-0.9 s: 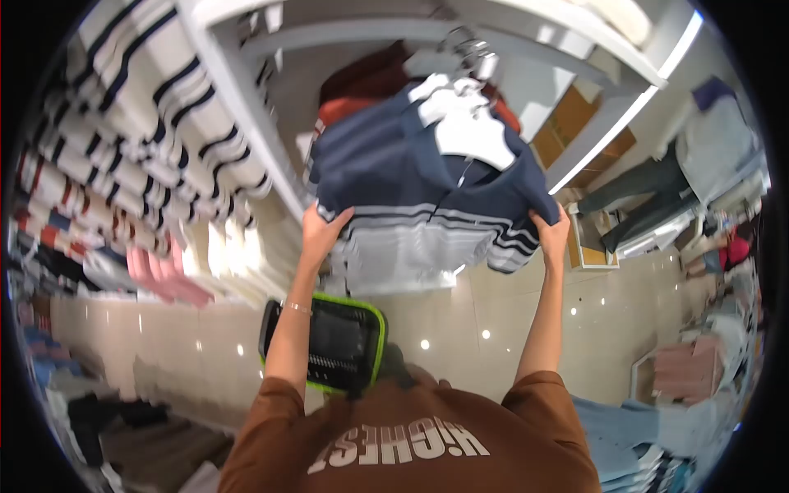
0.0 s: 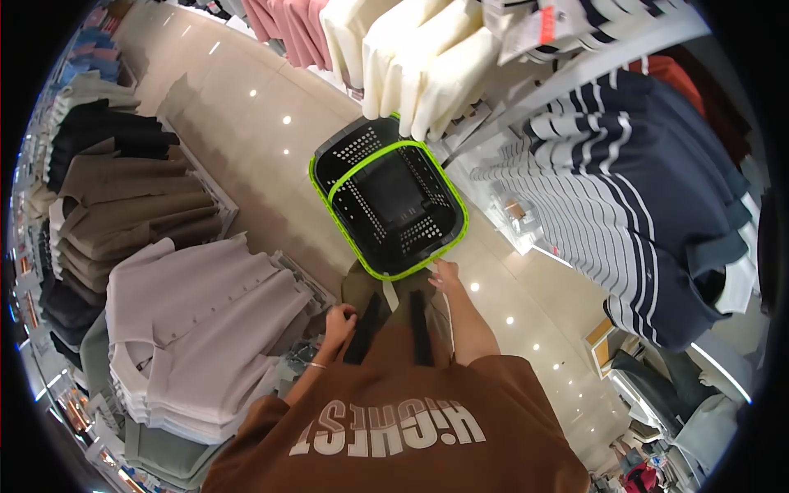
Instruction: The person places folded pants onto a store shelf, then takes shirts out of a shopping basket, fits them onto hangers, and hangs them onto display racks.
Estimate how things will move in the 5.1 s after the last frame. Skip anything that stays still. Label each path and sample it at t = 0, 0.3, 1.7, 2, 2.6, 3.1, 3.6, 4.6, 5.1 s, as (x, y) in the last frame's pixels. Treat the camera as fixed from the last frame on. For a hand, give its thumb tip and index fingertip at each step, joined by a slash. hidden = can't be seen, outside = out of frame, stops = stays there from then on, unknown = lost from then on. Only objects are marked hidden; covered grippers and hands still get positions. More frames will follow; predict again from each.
black shopping basket with green handles: (390, 200) (372, 178) (283, 231) (199, 183) (199, 128) (243, 107) (167, 92) (168, 99) (164, 92)
left hand: (354, 315)/(353, 310) (344, 316)/(342, 312) (317, 283)/(320, 281) (282, 260)/(286, 261) (269, 230)/(272, 234) (251, 192)/(256, 195) (216, 172)/(217, 178) (224, 167)/(226, 170) (211, 156)/(214, 159)
right hand: (433, 260)/(438, 262) (425, 249)/(425, 252) (405, 241)/(396, 241) (353, 189)/(355, 197) (314, 167)/(317, 167) (324, 159)/(329, 160) (283, 156)/(289, 156) (281, 167)/(287, 167) (282, 167)/(286, 166)

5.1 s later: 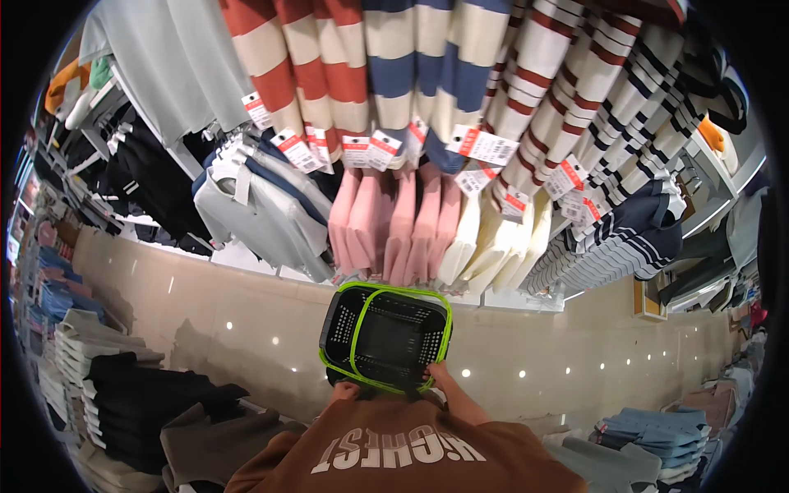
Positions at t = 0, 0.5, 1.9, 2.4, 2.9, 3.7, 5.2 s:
black shopping basket with green handles: (387, 338) (330, 324) (385, 342) (322, 329) (243, 310) (248, 302) (266, 312)
left hand: (357, 387)/(358, 390) (298, 379)/(300, 382) (298, 385)/(301, 387) (272, 386)/(274, 388) (238, 371)/(241, 372) (80, 322)/(94, 307) (288, 322)/(290, 319)
right hand: (429, 364)/(430, 362) (367, 360)/(369, 360) (439, 376)/(441, 377) (367, 365)/(365, 363) (269, 336)/(271, 340) (275, 338)/(277, 340) (284, 351)/(286, 356)

